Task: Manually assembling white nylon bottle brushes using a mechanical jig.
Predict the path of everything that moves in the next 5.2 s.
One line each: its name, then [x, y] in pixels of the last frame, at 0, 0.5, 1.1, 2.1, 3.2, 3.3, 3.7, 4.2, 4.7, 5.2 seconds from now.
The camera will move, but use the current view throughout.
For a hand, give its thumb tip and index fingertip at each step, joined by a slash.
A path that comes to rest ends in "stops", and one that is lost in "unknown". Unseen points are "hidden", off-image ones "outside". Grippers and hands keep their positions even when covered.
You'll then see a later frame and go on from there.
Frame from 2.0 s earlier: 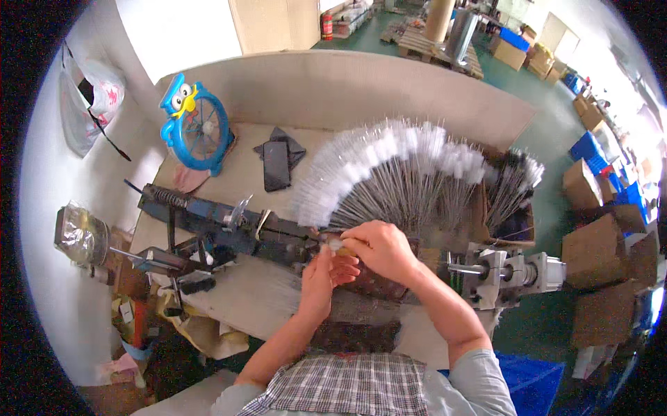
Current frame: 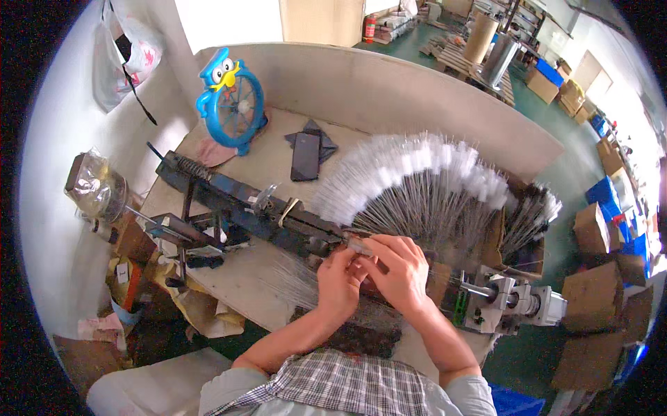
white clamp lever handle: hidden hidden [322, 253] [339, 277] hidden hidden [319, 265] [275, 247] [342, 273] [331, 269]
white nylon bottle brush: [360, 246] [362, 246] [376, 249] [376, 249] hidden hidden hidden hidden hidden hidden
folded thin metal wire: hidden hidden hidden hidden hidden [417, 241] [406, 268] [420, 270] [409, 265] [400, 260]
left hand: [348, 251]/[355, 249] [348, 247]/[355, 244] [330, 265]/[338, 253] [333, 273]/[334, 266] [444, 237]/[446, 233] [432, 239]/[436, 229] [359, 289]/[361, 281] [288, 246]/[306, 260] [337, 262]/[330, 271] [324, 274]/[315, 266]
right hand: [366, 261]/[368, 242] [382, 262]/[389, 247] [405, 308]/[408, 297] [426, 326]/[419, 311] [460, 265]/[458, 257] [443, 281]/[443, 279] [449, 277]/[451, 277] [344, 246]/[347, 241] [358, 248]/[358, 241] [357, 270]/[357, 262]

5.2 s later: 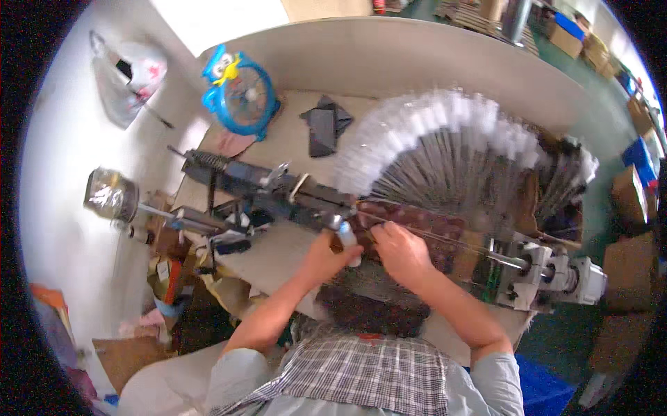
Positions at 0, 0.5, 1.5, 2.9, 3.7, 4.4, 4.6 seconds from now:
white clamp lever handle: [349, 243] [303, 231] stops
small yellow bristle comb: hidden [369, 247] [402, 220] hidden hidden [375, 225] [380, 228]
white nylon bottle brush: hidden [254, 228] [379, 215] [356, 218] [350, 218] [382, 224] [382, 224]
left hand: [348, 250]/[338, 242] [252, 232]/[260, 235] [369, 221]/[377, 223] [368, 219]/[368, 223] [375, 222]/[378, 216] [334, 217]/[371, 214] [343, 230]/[363, 225]
right hand: [379, 243]/[378, 234] [393, 253]/[379, 238] [416, 228]/[417, 216] [383, 230]/[380, 213] [388, 232]/[386, 213] [405, 236]/[408, 229] [420, 264]/[424, 254]

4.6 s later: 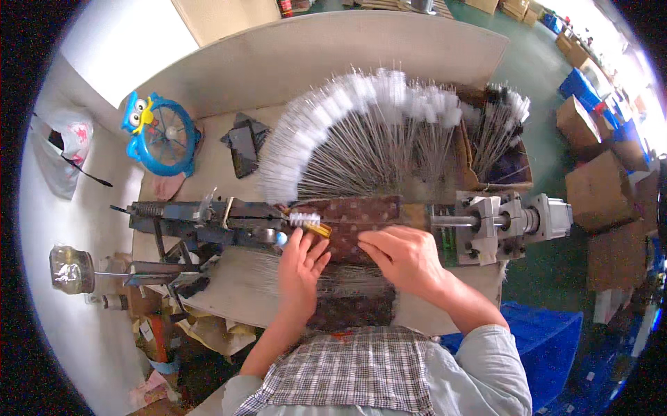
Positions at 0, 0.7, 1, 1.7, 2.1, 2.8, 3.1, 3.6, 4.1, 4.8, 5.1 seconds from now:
white clamp lever handle: [280, 239] [280, 239] [280, 239] [280, 239] [280, 239] [280, 239] [280, 239] [280, 239] [250, 253] [305, 253] [294, 247]
white nylon bottle brush: [305, 219] [305, 219] [305, 219] [305, 219] [324, 243] hidden hidden hidden hidden hidden hidden
folded thin metal wire: hidden hidden hidden [423, 277] [411, 252] [382, 196] [377, 224] [310, 226] [318, 225] [329, 224] [334, 223]
left hand: [284, 240]/[304, 229] [166, 303]/[178, 303] [257, 274]/[266, 268] [287, 287]/[305, 302] [412, 228]/[414, 216] [411, 203]/[413, 209] [363, 219]/[375, 223] [296, 239]/[310, 230] [251, 254]/[258, 247] [314, 247]/[308, 255] [315, 247]/[313, 247]
right hand: [366, 252]/[367, 241] [415, 268]/[408, 263] [421, 268]/[403, 258] [477, 244]/[465, 235] [478, 209]/[468, 207] [439, 213]/[418, 201] [420, 224]/[412, 217] [320, 231]/[311, 226] [301, 223]/[306, 223] [306, 223]/[311, 218] [335, 245]/[326, 237]

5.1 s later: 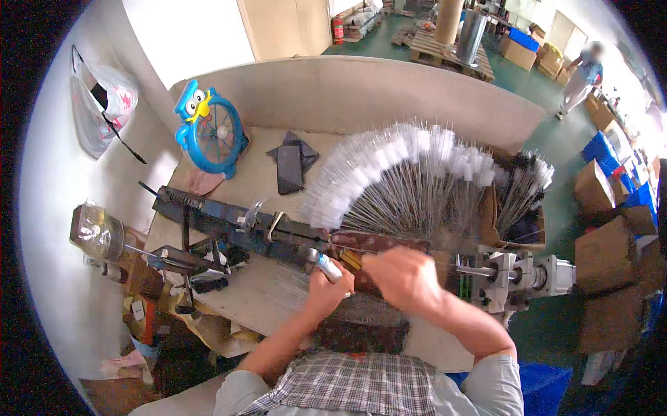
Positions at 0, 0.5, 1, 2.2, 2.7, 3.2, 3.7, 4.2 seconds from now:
small yellow bristle comb: [351, 260] [351, 260] [359, 277] [357, 250] [363, 252] [353, 248] hidden hidden
white nylon bottle brush: hidden hidden [242, 269] [351, 245] stops
left hand: [347, 272]/[344, 272] [246, 268]/[255, 274] [237, 273]/[241, 274] [344, 250]/[356, 258] [335, 248]/[347, 246] [347, 252]/[351, 248] [334, 251]/[346, 247] [339, 252]/[349, 248]
right hand: [372, 274]/[367, 265] [357, 267]/[360, 252] [373, 281]/[374, 271] [363, 246]/[364, 240] [354, 254]/[358, 236] [368, 260]/[364, 246] [355, 259]/[352, 245] [359, 256]/[360, 235]

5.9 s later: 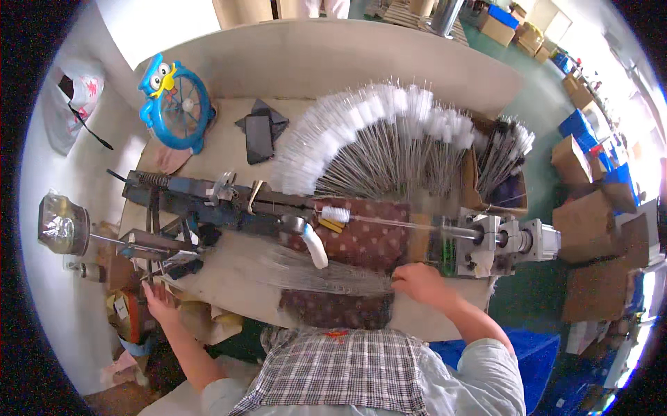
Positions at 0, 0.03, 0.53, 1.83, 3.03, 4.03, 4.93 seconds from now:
small yellow bristle comb: [331, 225] [331, 225] [331, 225] [331, 225] [331, 225] [335, 239] [353, 217]
tuft of white nylon bristles: hidden hidden hidden hidden hidden [212, 244] [325, 211]
folded thin metal wire: hidden hidden hidden [386, 216] [368, 217] [372, 215] hidden
black metal bristle feeder lever: [150, 277] [150, 277] [167, 281] stops
left hand: [147, 282]/[158, 279] [144, 283]/[155, 281] [292, 255]/[291, 250] [364, 180]/[361, 179] [310, 236]/[311, 234] [207, 248]/[214, 249] [326, 219]/[333, 220]
right hand: [398, 278]/[402, 273] [397, 279]/[401, 274] [420, 273]/[414, 265] [428, 226]/[427, 224] [333, 209]/[329, 203] [349, 240]/[341, 232] [369, 222]/[368, 213]

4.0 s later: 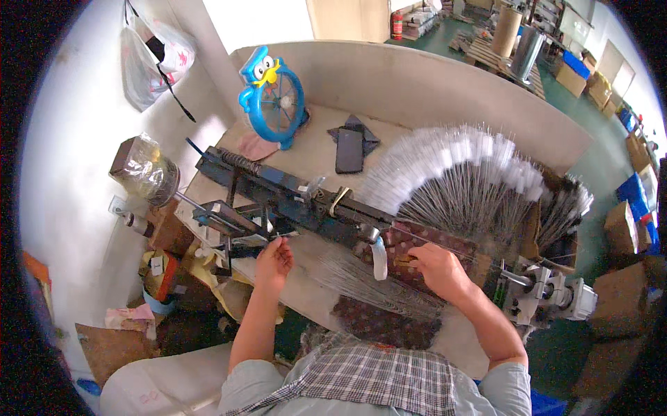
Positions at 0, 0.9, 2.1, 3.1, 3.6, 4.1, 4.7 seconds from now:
small yellow bristle comb: [406, 261] [432, 243] hidden hidden hidden hidden [409, 244]
tuft of white nylon bristles: [281, 237] [404, 234] [398, 231] [405, 234] stops
left hand: [276, 239]/[281, 242] [403, 241]/[408, 243] [397, 235]/[401, 233] [397, 239]/[402, 235] [401, 240]/[404, 235] [402, 239]/[405, 233] [369, 233]/[403, 234]
right hand: [417, 264]/[412, 256] [442, 252]/[443, 243] [411, 243]/[410, 231] [413, 246]/[413, 231] [415, 247]/[414, 234] [416, 246]/[419, 232] [434, 258]/[434, 253]

